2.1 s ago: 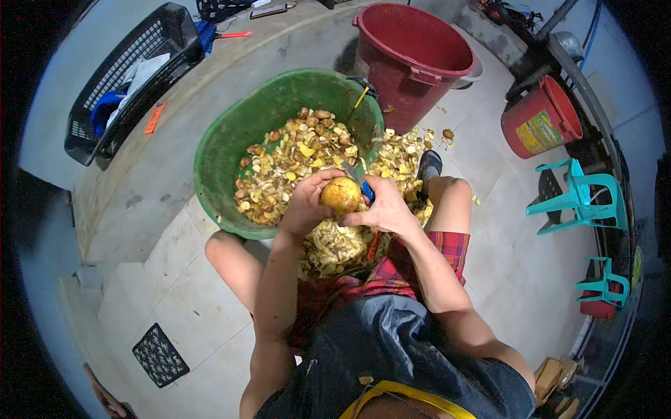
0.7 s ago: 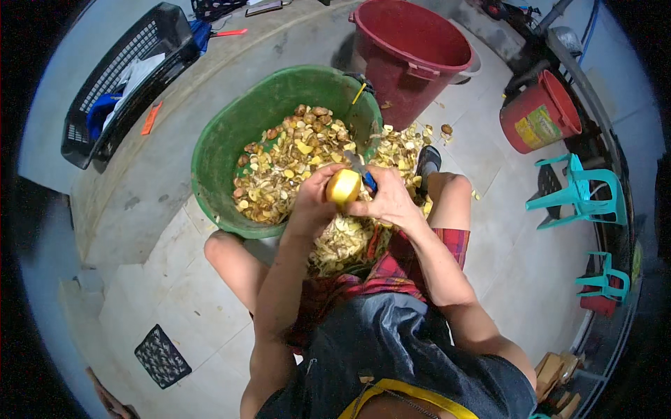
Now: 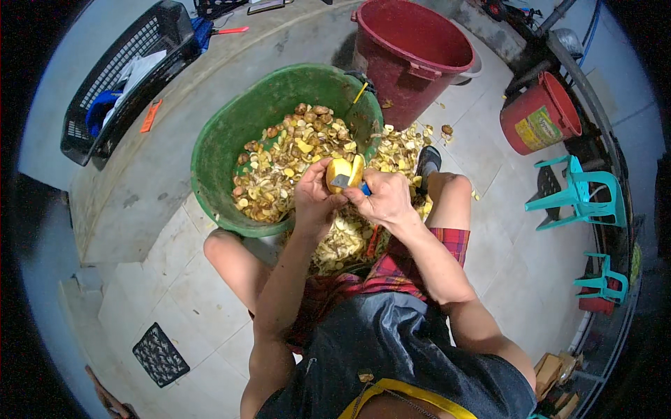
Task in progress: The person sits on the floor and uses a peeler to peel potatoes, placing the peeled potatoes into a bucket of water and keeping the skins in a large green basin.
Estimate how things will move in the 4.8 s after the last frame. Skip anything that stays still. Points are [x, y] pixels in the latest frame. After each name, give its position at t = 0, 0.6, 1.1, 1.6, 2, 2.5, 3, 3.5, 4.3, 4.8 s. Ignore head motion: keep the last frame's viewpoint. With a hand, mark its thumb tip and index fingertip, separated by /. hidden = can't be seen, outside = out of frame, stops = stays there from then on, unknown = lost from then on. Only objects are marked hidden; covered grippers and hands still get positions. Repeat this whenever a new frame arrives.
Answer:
large round yellow potato: [340, 175] [349, 190] [342, 176] [347, 187] [338, 175] [347, 189] [339, 178] [353, 189] [348, 179] [354, 195]
blue-handled knife: [359, 186] [369, 179] [364, 178] [369, 178] [360, 188] [368, 178] [364, 183] [372, 177] [368, 189] [370, 183]
left hand: [346, 198]/[332, 158] [348, 214]/[349, 169] [344, 197]/[333, 159] [340, 209]/[345, 166] [345, 198]/[330, 160] [342, 210]/[343, 167] [348, 201]/[331, 163] [351, 213]/[350, 170] [351, 204]/[336, 165] [347, 220]/[351, 173]
right hand: [342, 194]/[368, 186] [346, 218]/[361, 189] [342, 202]/[363, 186] [346, 215]/[363, 189] [342, 200]/[368, 186] [347, 217]/[359, 186] [344, 192]/[365, 181] [352, 218]/[363, 184] [347, 199]/[369, 186] [352, 226]/[362, 190]

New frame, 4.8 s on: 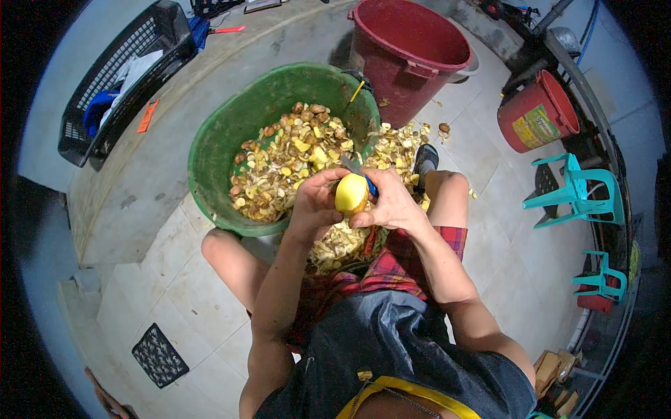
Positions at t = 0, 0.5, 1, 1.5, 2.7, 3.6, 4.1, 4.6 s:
large round yellow potato: [351, 194] [348, 186] [344, 181] [343, 189] [340, 181] [345, 178] [338, 171] [327, 169]
blue-handled knife: [367, 181] [366, 187] [368, 172] [363, 184] [365, 188] [368, 188] [362, 197] [380, 203]
left hand: [344, 219]/[348, 171] [347, 214]/[343, 168] [339, 204]/[336, 158] [349, 216]/[339, 168] [348, 209]/[334, 162] [345, 202]/[328, 174] [345, 189]/[325, 166] [310, 170]/[329, 153]
right hand: [349, 224]/[359, 188] [341, 215]/[363, 189] [344, 206]/[361, 181] [339, 218]/[354, 189] [344, 194]/[371, 189] [349, 195]/[371, 192] [349, 201]/[363, 202] [382, 183]/[377, 213]

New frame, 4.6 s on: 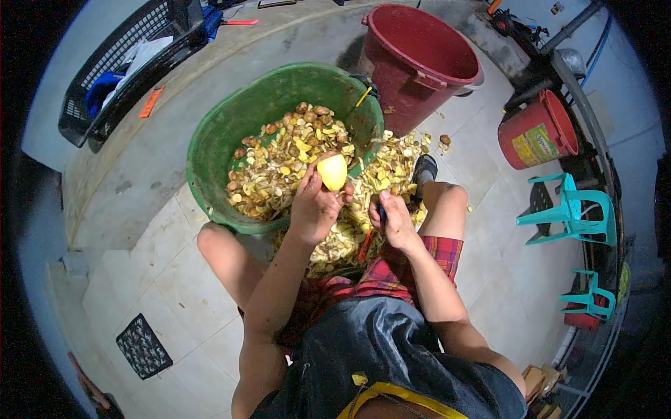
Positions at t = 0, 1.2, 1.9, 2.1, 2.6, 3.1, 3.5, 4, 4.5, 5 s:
large round yellow potato: [332, 172] [348, 184] hidden hidden hidden hidden hidden hidden hidden hidden
blue-handled knife: [382, 211] [374, 187] [403, 190] [408, 211] [407, 208] [405, 206] [405, 204] [391, 175] [394, 171] [372, 191]
smaller oval potato: hidden hidden hidden hidden hidden hidden hidden hidden [302, 166] [350, 172]
orange Y-shaped peeler: [365, 246] [365, 246] [365, 246] [365, 246] [365, 246] [370, 246] [398, 201] [382, 162] [380, 167] [370, 203]
left hand: [316, 172]/[335, 156] [341, 199]/[343, 171] [316, 179]/[308, 171] [316, 181]/[311, 179] [358, 38]/[359, 39] [312, 149]/[309, 153] [349, 155]/[344, 150] [344, 181]/[343, 172] [314, 175]/[310, 165] [358, 189]/[350, 155]
right hand: [386, 190]/[377, 219] [346, 199]/[370, 192] [413, 168]/[398, 192] [416, 181]/[409, 192] [368, 233]/[372, 238] [370, 241]/[382, 240] [395, 211]/[406, 214] [385, 193]/[378, 176] [391, 182]/[395, 177] [372, 201]/[373, 189]

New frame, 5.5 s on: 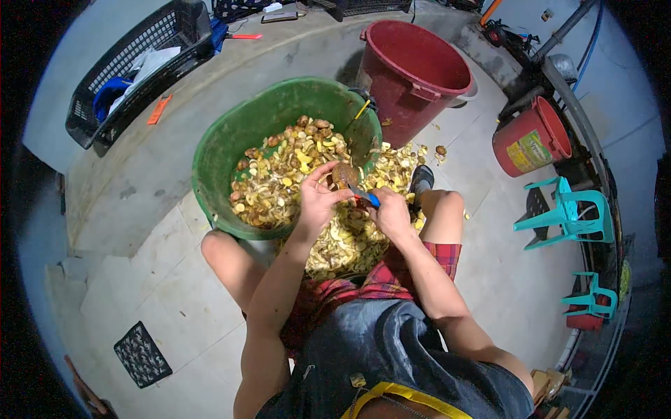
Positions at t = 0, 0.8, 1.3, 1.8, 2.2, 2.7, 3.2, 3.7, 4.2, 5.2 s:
blue-handled knife: [369, 197] [369, 179] [376, 176] [372, 174] [364, 189] [369, 189] [372, 184] [366, 193] [345, 185] [379, 179]
smaller oval potato: [344, 176] [338, 174] [349, 178] [346, 177] [329, 170] [335, 172] [335, 173] [329, 168] [331, 171] [340, 178]
orange Y-shaped peeler: [364, 205] [364, 186] [375, 190] [372, 188] [361, 194] [358, 199] [363, 199] [350, 204] [341, 190] [375, 188]
left hand: [350, 193]/[338, 162] [344, 188]/[332, 162] [356, 191]/[346, 161] [349, 194]/[339, 165] [335, 181]/[324, 157] [333, 178]/[326, 162] [337, 184]/[321, 168] [328, 173]/[323, 155] [320, 174]/[320, 161] [333, 174]/[336, 160]
right hand: [371, 208]/[371, 198] [374, 189]/[371, 183] [385, 183]/[382, 182] [382, 183]/[380, 181] [369, 201]/[369, 194] [367, 202]/[370, 196] [368, 193]/[373, 191] [358, 205]/[364, 200] [350, 194]/[352, 189] [382, 185]/[380, 181]

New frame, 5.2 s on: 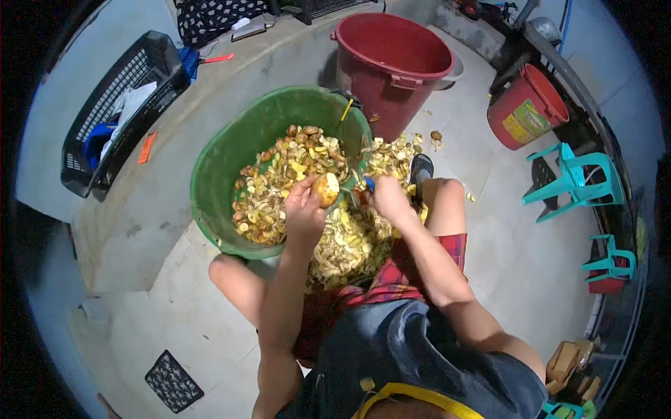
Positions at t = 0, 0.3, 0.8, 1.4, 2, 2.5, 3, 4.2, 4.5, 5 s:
blue-handled knife: [368, 181] [367, 181] [379, 198] [382, 158] [360, 148] [370, 144] [371, 135] [382, 130] stops
smaller oval potato: [325, 190] [326, 189] [313, 181] [336, 195] [337, 202] [331, 196] [346, 204] [331, 191] stops
orange Y-shaped peeler: [360, 196] [363, 199] [360, 216] [362, 186] [356, 188] [356, 186] [361, 173] [361, 164] stops
left hand: [318, 187]/[318, 172] [320, 191]/[320, 178] [290, 180]/[307, 169] [335, 200]/[335, 182] [344, 216]/[339, 188] [338, 204]/[332, 180] [342, 217]/[340, 190] [328, 202]/[327, 177] stops
right hand: [371, 187]/[370, 183] [374, 191]/[374, 190] [369, 205]/[370, 202] [368, 155]/[374, 170] [362, 152]/[366, 155] [365, 147]/[373, 150] [362, 144]/[369, 144] [364, 140]/[370, 143] stops

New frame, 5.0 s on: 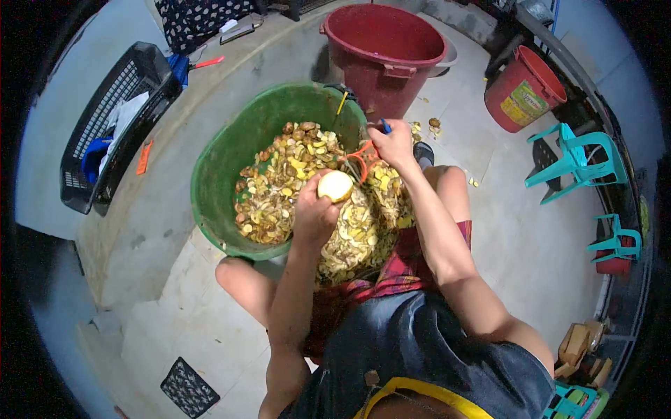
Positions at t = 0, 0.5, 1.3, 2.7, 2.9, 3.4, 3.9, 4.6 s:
blue-handled knife: [385, 126] [386, 129] [389, 140] [385, 124] [369, 121] [375, 119] [375, 118] [388, 138]
smaller oval potato: [335, 186] [339, 185] [338, 185] [324, 181] [322, 175] [322, 179] [336, 186] [321, 184]
orange Y-shaped peeler: [362, 159] [365, 164] [362, 175] [361, 161] [348, 156] [350, 151] [354, 156] [371, 172]
left hand: [336, 200]/[330, 172] [335, 197]/[331, 173] [339, 189]/[336, 172] [319, 189]/[316, 163] [321, 185]/[317, 161] [319, 194]/[320, 167] [337, 201]/[333, 171] [308, 199]/[318, 170]
right hand: [369, 133]/[375, 135] [374, 137]/[380, 138] [372, 136]/[382, 143] [365, 125]/[374, 139] [351, 122]/[362, 136] [358, 127]/[362, 124] [359, 128]/[364, 126] [374, 143]/[385, 153]

